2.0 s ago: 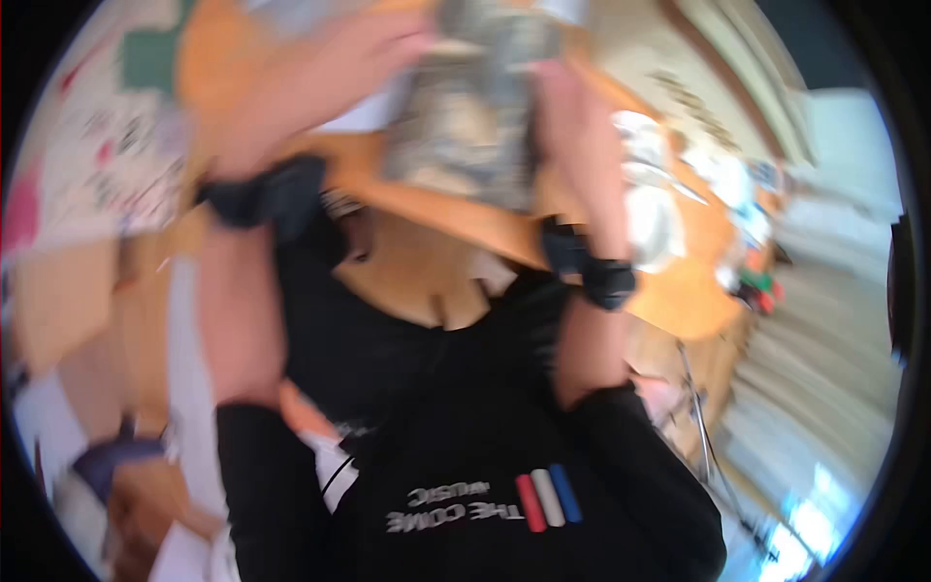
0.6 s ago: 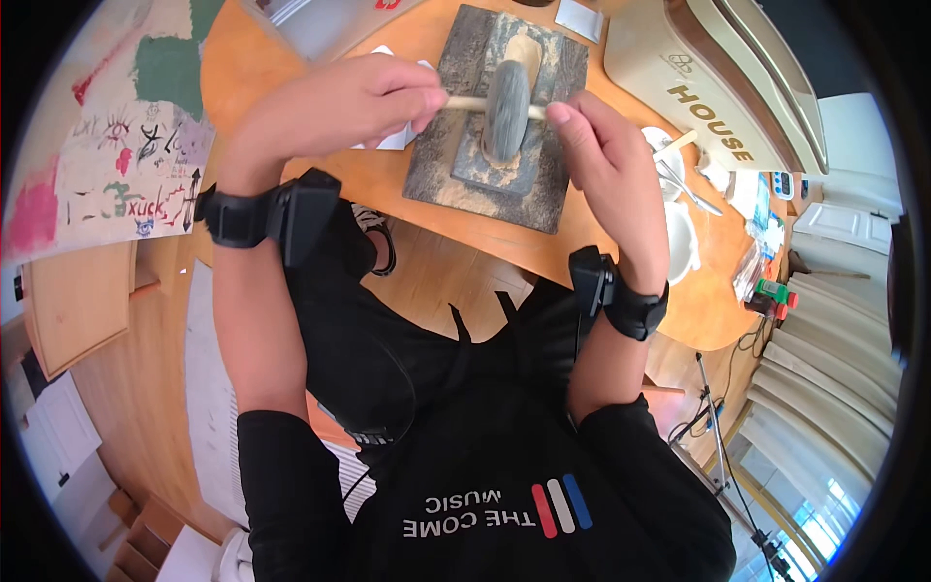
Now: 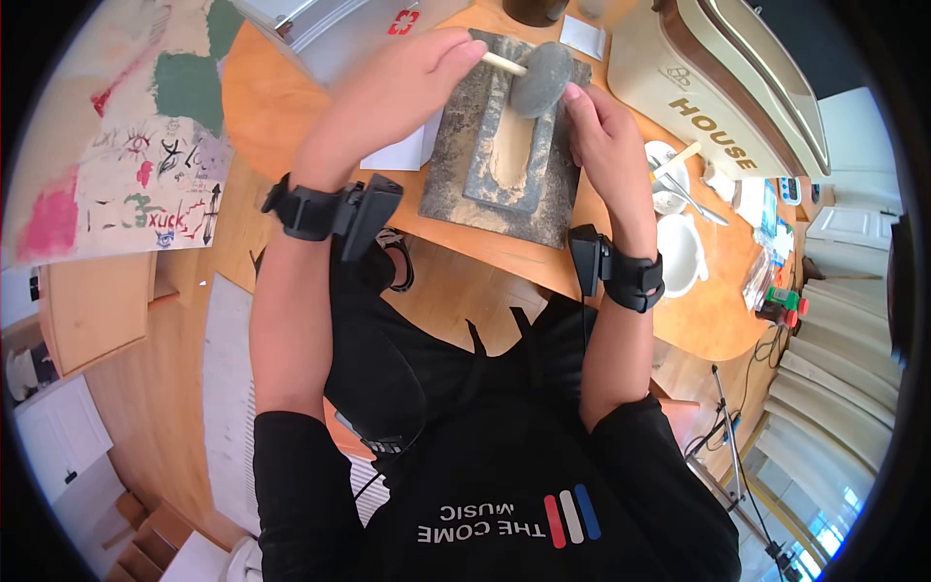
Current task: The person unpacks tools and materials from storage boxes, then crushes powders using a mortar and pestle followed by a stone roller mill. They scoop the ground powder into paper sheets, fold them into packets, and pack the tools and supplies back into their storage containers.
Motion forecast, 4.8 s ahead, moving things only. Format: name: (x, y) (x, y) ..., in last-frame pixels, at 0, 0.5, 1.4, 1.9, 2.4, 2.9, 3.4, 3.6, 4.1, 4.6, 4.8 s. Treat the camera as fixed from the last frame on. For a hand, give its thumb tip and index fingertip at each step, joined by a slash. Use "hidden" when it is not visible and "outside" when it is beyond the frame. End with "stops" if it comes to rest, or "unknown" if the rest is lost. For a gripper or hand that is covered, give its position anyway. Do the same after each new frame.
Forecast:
stone roller wheel with wooden axle: (541, 79) (532, 92) (527, 93) (522, 118) (519, 136) (507, 146) (514, 139) (542, 71) (539, 92) (516, 125) (531, 81)
left hand: (476, 61)/(448, 90) (453, 64)/(430, 91) (448, 79)/(430, 99) (451, 78)/(428, 105) (440, 113)/(420, 141) (434, 129)/(418, 148) (442, 120)/(426, 139) (463, 63)/(451, 85) (470, 60)/(457, 88) (431, 105)/(412, 130) (449, 82)/(428, 110)
right hand: (560, 99)/(566, 126) (557, 98)/(570, 127) (558, 92)/(569, 122) (558, 115)/(569, 144) (549, 127)/(564, 154) (546, 132)/(558, 159) (550, 124)/(560, 155) (568, 82)/(575, 111) (568, 99)/(569, 134) (552, 102)/(555, 134) (561, 71)/(565, 105)

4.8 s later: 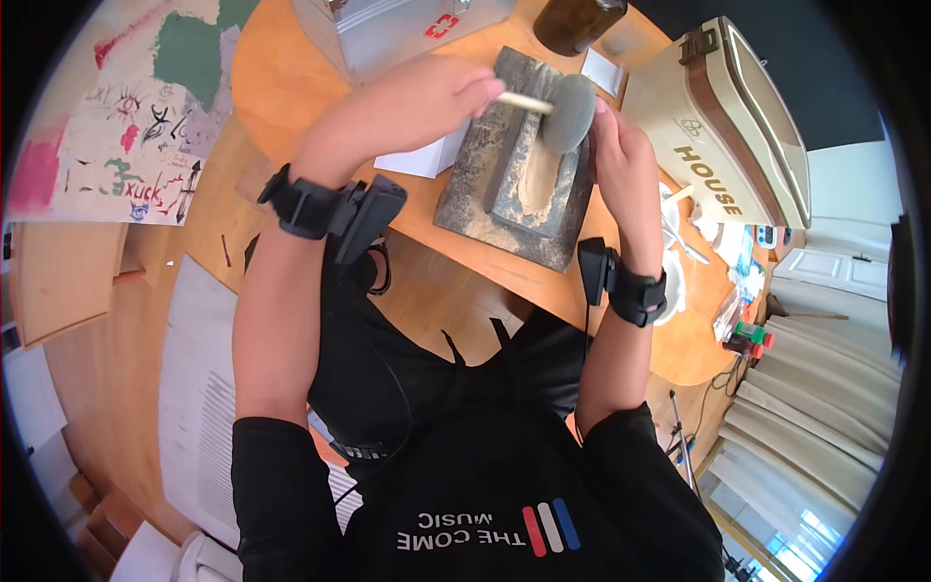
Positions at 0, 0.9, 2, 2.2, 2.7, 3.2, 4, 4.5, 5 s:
stone roller wheel with wooden axle: (569, 113) (558, 144) (563, 147) (568, 122) (579, 104) (546, 148) (536, 162) stops
left hand: (497, 100)/(468, 122) (504, 128)/(471, 143) (500, 101)/(474, 118) (501, 111)/(473, 128) (507, 79)/(479, 92) (505, 100)/(467, 112) (496, 124)/(452, 135) (518, 96)/(485, 107) (488, 138)/(455, 141)
right hand: (595, 109)/(588, 139) (604, 122)/(594, 151) (592, 122)/(589, 153) (588, 114)/(588, 143) (591, 103)/(593, 135) (589, 125)/(592, 161) (578, 134)/(582, 167) (592, 114)/(599, 135) (587, 144)/(590, 176)

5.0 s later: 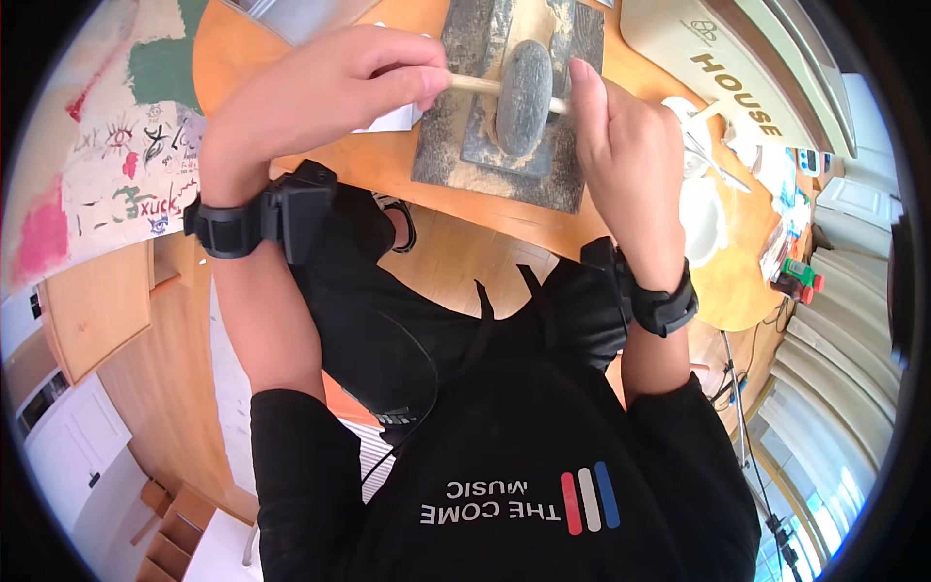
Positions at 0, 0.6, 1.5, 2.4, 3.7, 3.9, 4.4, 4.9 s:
stone roller wheel with wooden axle: (524, 97) (527, 53) (645, 210) (618, 128) (618, 137) stops
thin metal spatula: hidden hidden hidden hidden (710, 159) (712, 156) (775, 128) (590, 73)
small white paper envelope: hidden hidden (394, 64) (394, 64) (394, 64) (394, 64) (385, 54) (321, 15)
left hand: (441, 74)/(409, 87) (459, 23)/(429, 38) (655, 289)/(622, 290) (661, 193)/(637, 161) (366, 120)/(327, 75) (388, 103)/(351, 35) (382, 84)/(362, 33) (349, 62)/outside
right hand: (570, 57)/(586, 96) (575, 25)/(591, 65) (674, 140)/(700, 169) (655, 79)/(661, 82) (729, 172)/(734, 172) (732, 168)/(736, 168) (797, 169)/(791, 156) (627, 127)/(601, 86)

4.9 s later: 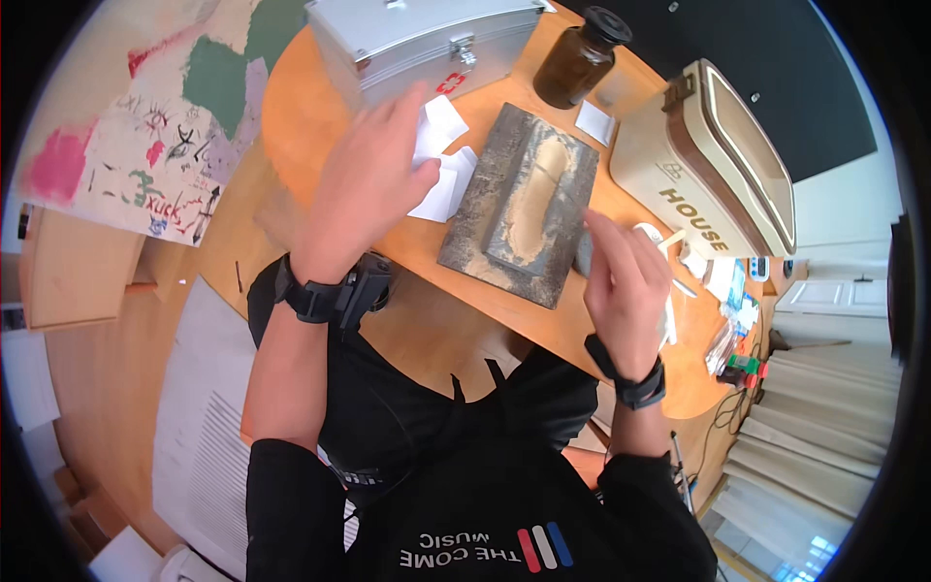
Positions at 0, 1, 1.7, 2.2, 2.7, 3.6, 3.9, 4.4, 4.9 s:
thin metal spatula: (585, 208) (573, 205) (571, 181) (573, 195) (582, 184) (561, 148) (568, 144) (591, 141) (564, 138)
small white paper envelope: (441, 127) (434, 130) (436, 130) (437, 128) (453, 127) (471, 111) (475, 112) (468, 123) (472, 131)
left hand: (427, 159)/(420, 92) (417, 159)/(421, 91) (420, 163)/(429, 102) (418, 166)/(430, 101) (424, 168)/(436, 100) (466, 166)/(468, 99) (469, 163)/(476, 93) (463, 173)/(475, 107) (460, 180)/(480, 113)
right hand: (601, 245)/(591, 218) (584, 220)/(576, 206) (582, 194)/(577, 184) (595, 211)/(588, 198) (585, 192)/(584, 179) (569, 193)/(564, 178) (576, 166)/(572, 155) (596, 159)/(592, 153) (574, 163)/(572, 149)

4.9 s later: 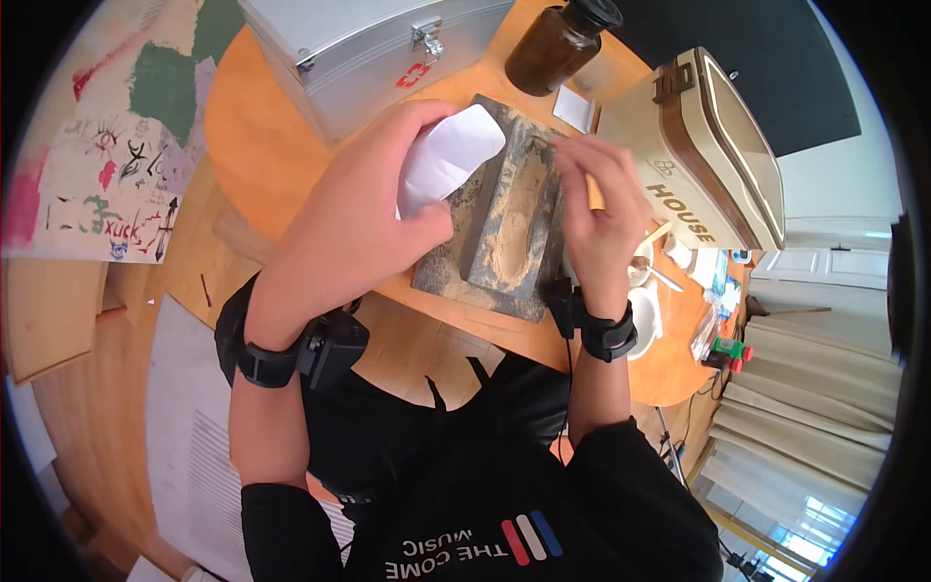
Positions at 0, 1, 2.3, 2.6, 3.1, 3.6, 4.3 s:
thin metal spatula: (553, 144) (530, 250) (513, 289) (527, 269) (512, 271) (561, 315) (554, 286)
small white paper envelope: (448, 156) (445, 165) (437, 159) (439, 160) (438, 166) stops
left hand: (434, 207)/(454, 121) (421, 206)/(442, 126) (413, 198)/(435, 127) (417, 198)/(439, 127) (432, 207)/(433, 138) (413, 209)/(416, 138) (422, 209)/(427, 141)
right hand: (564, 172)/(563, 157) (541, 288)/(538, 274) (515, 303)/(522, 296) (523, 284)/(533, 278) (520, 293)/(524, 285) (562, 319)/(569, 310) (564, 278)/(563, 270)

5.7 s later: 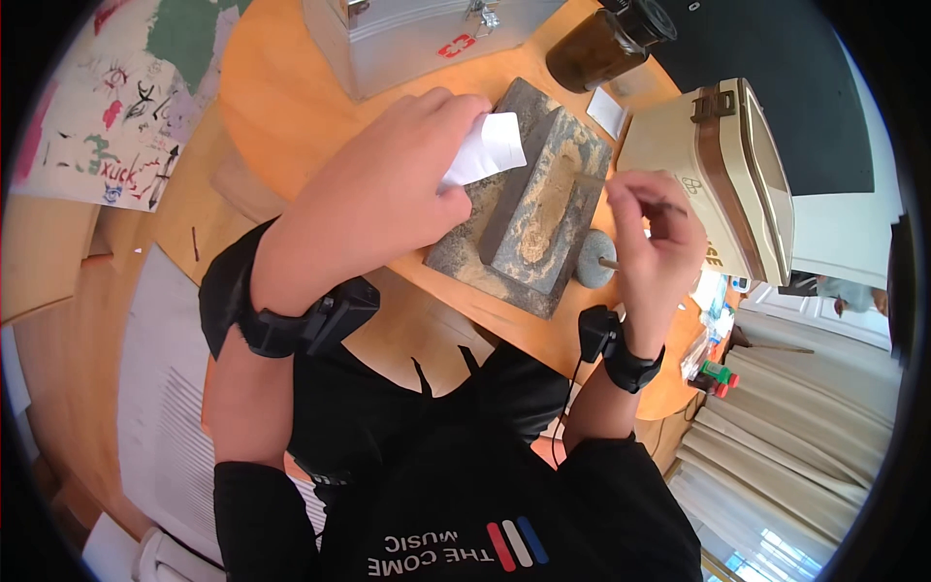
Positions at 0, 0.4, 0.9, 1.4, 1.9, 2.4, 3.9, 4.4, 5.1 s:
thin metal spatula: (618, 189) (613, 227) (597, 252) (622, 221) (591, 268) (625, 193) (610, 241) (670, 246) (636, 314)
small white paper envelope: (486, 150) (491, 162) (499, 202) (506, 194) (502, 209) (506, 193) (495, 202) (514, 190) (395, 120)
left hand: (448, 179)/(480, 113) (455, 194)/(487, 126) (461, 234)/(509, 164) (474, 231)/(514, 153) (464, 240)/(510, 165) (474, 228)/(511, 152) (471, 234)/(504, 155) (487, 242)/(522, 149) (387, 94)/(409, 81)
right hand: (604, 192)/(606, 182) (593, 231)/(596, 220) (591, 245)/(584, 241) (616, 243)/(624, 235) (597, 255)/(587, 250) (621, 213)/(631, 206) (593, 226)/(582, 229) (659, 239)/(656, 226) (639, 308)/(629, 298)

